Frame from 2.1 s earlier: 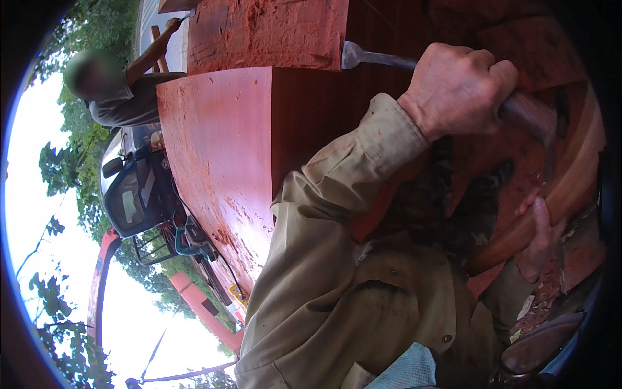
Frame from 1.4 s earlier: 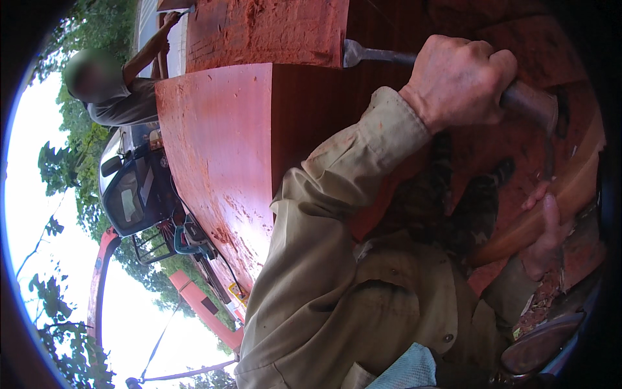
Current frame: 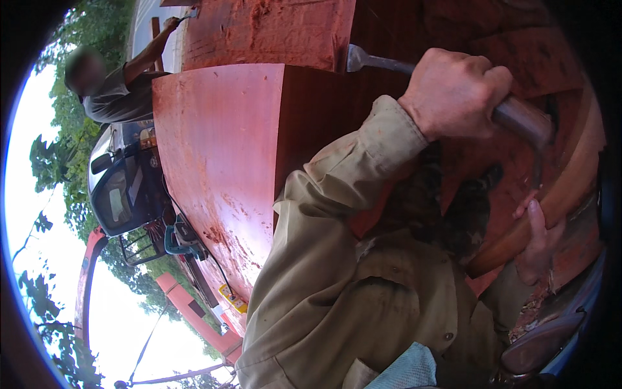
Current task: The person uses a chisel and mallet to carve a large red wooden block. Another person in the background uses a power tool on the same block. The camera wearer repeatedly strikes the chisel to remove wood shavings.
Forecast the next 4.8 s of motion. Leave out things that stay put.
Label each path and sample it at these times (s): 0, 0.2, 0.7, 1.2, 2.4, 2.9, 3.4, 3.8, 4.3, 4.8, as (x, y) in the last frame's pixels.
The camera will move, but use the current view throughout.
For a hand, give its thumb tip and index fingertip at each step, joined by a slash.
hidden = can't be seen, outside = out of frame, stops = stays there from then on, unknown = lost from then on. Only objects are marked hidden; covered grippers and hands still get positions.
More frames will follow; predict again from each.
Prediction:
steel chisel with wooden handle: (451, 83) (440, 78) (439, 68) (428, 73) (473, 125) (450, 86) (447, 78) (446, 77) (446, 68) (440, 68)
long wooden club mallet: (558, 201) (560, 192) (566, 195) (534, 135) (564, 220) (551, 211) (552, 208) (555, 205) (561, 217) (549, 150)
left hand: (491, 108)/(492, 90) (479, 97)/(477, 77) (473, 84)/(463, 64) (463, 84)/(459, 68) (503, 158)/(510, 145) (489, 110)/(488, 93) (483, 101)/(482, 84) (486, 101)/(479, 84) (486, 90)/(476, 64) (480, 88)/(472, 69)
right hand: (534, 201)/(538, 186) (534, 200)/(538, 184) (557, 181)/(568, 146) (500, 186)/(530, 160) (541, 218)/(543, 206) (525, 215)/(529, 204) (524, 215)/(527, 203) (524, 216)/(527, 203) (530, 207)/(546, 182) (514, 187)/(533, 168)

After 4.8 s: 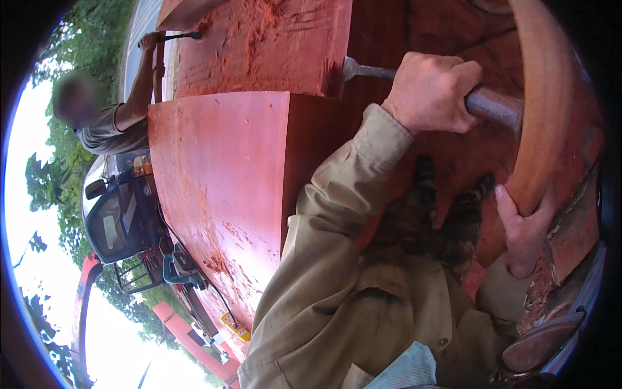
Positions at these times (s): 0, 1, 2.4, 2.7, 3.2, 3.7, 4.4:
steel chisel with wooden handle: (433, 88) (453, 81) (435, 60) (438, 78) (431, 82) (416, 71) (406, 76)
long wooden club mallet: (539, 151) (561, 194) (559, 144) (565, 140) (582, 140) (574, 124) (512, 83)
left hand: (472, 103)/(463, 86) (487, 95)/(485, 76) (467, 68)/(457, 46) (474, 86)/(466, 68) (461, 87)/(455, 70) (453, 74)/(437, 61) (436, 82)/(430, 68)
right hand: (510, 191)/(525, 170) (532, 202)/(535, 186) (526, 181)/(530, 166) (543, 171)/(544, 156) (575, 147)/(572, 120) (548, 137)/(547, 105) (510, 139)/(516, 109)

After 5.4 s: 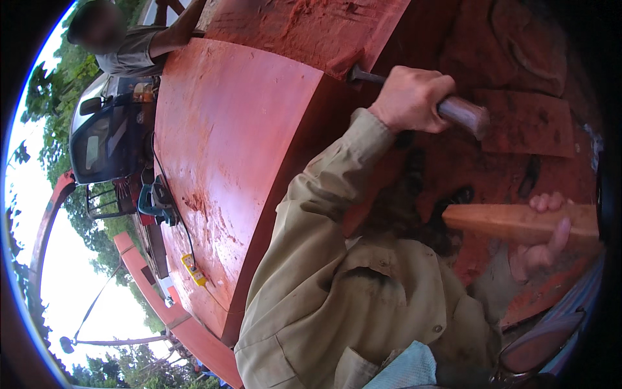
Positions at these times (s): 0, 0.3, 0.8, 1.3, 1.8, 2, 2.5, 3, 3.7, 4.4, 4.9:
steel chisel with wooden handle: (418, 95) (434, 115) (441, 88) (430, 88) (443, 83) (446, 82) (438, 67) (445, 87) (432, 82) (429, 92) (424, 90)
long wooden club mallet: (554, 224) (549, 201) (556, 193) (516, 130) (562, 205) (564, 204) (550, 166) (551, 154) (559, 185) (561, 195) (552, 189)
left hand: (443, 112)/(442, 97) (463, 143)/(464, 129) (471, 105)/(466, 90) (461, 105)/(459, 90) (474, 107)/(471, 92) (476, 101)/(474, 88) (467, 84)/(461, 69) (471, 114)/(469, 100) (463, 102)/(459, 88) (458, 110)/(460, 97) (453, 111)/(451, 96)
right hand: (560, 220)/(561, 197) (523, 206)/(530, 188) (521, 173)/(537, 152) (488, 166)/(503, 155) (548, 196)/(551, 183) (556, 193)/(557, 180) (510, 160)/(515, 147) (524, 163)/(526, 156) (527, 169)/(530, 149) (547, 184)/(550, 170) (532, 172)/(530, 162)

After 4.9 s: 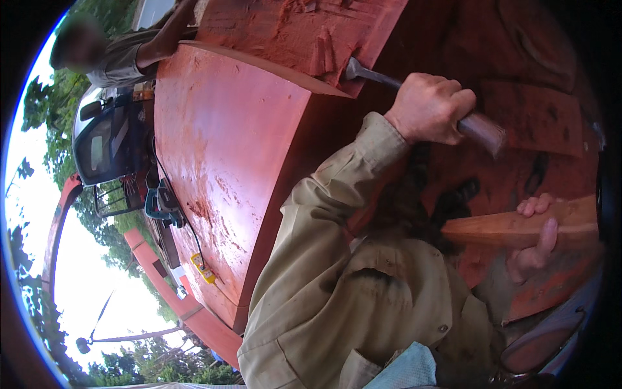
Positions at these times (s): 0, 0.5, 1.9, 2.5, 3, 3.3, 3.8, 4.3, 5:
steel chisel with wooden handle: (426, 99) (431, 95) (375, 99) (448, 99) (416, 87) (434, 98) (398, 84) (488, 126) (458, 97)
long wooden club mallet: (554, 223) (549, 198) (453, 143) (551, 197) (535, 173) (552, 210) (515, 165) (546, 212) (538, 200)
left hand: (457, 122)/(455, 108) (464, 108)/(458, 92) (422, 119)/(419, 101) (477, 126)/(480, 111) (455, 115)/(451, 100) (470, 124)/(468, 110) (429, 92)/(424, 82) (520, 154)/(522, 133) (506, 129)/(507, 108)
right hand: (535, 202)/(535, 187) (516, 212)/(524, 200) (447, 194)/(464, 173) (514, 210)/(524, 194) (496, 189)/(511, 170) (537, 201)/(543, 181) (477, 196)/(491, 182) (520, 215)/(531, 201) (507, 213)/(517, 200)

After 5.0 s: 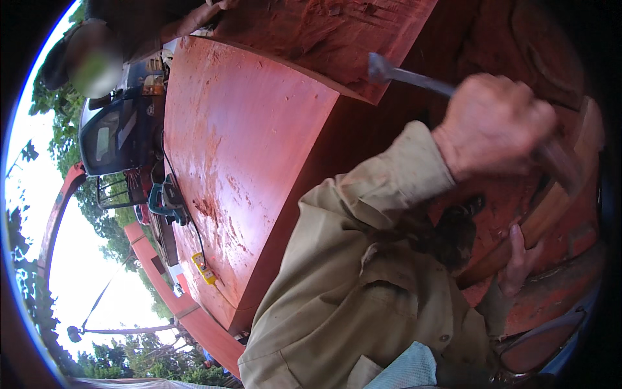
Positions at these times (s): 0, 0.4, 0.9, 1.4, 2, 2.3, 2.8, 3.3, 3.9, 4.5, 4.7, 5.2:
steel chisel with wooden handle: (481, 109) (443, 84) (410, 24) (449, 119) (433, 110) (436, 108) (433, 108) (426, 104) (421, 98) (451, 124) (447, 109) (443, 100)
long wooden club mallet: (546, 214) (547, 211) (555, 213) (531, 226) (554, 227) (538, 162) (552, 215) (529, 184) (550, 191) (558, 200) (565, 210) (559, 178)
left hand: (523, 142)/(526, 122) (473, 76)/(460, 74) (440, 23)/(416, 2) (482, 148)/(483, 136) (465, 133)/(466, 118) (464, 129)/(465, 114) (460, 128)/(460, 113) (450, 122)/(450, 106) (447, 116)/(446, 101) (477, 154)/(479, 137) (480, 141)/(481, 123) (470, 127)/(471, 113)
right hand: (517, 226)/(526, 214) (514, 234)/(524, 221) (521, 236)/(532, 225) (506, 251)/(506, 228) (535, 231)/(545, 196) (496, 206)/(517, 182) (512, 212)/(522, 196) (488, 203)/(507, 179) (514, 206)/(526, 182) (537, 197)/(546, 178) (543, 206)/(553, 184) (515, 201)/(534, 183)

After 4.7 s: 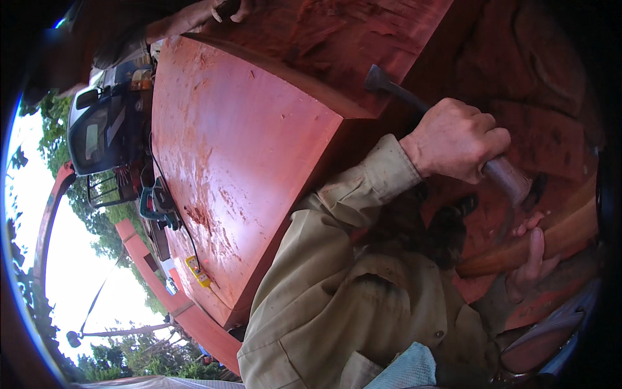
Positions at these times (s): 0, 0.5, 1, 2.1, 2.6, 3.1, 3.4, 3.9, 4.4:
steel chisel with wooden handle: (453, 130) (449, 120) (455, 136) (540, 220) (451, 197) (417, 161) (406, 102) (479, 114) (485, 172)
long wooden club mallet: (558, 236) (556, 207) (549, 205) (509, 282) (517, 242) (517, 232) (513, 233) (513, 232) (523, 236)
left hand: (483, 165)/(487, 149) (474, 149)/(478, 137) (481, 166)/(487, 153) (537, 255)/(555, 235) (459, 209)/(454, 194) (431, 169)/(410, 141) (427, 108)/(383, 72) (478, 115)/(480, 93) (492, 174)/(493, 164)
right hand: (538, 231)/(549, 208) (511, 225)/(531, 208) (508, 224)/(523, 207) (534, 266)/(538, 257) (501, 253)/(501, 250) (502, 246)/(502, 240) (498, 247)/(497, 242) (498, 246)/(499, 240) (505, 251)/(507, 245)

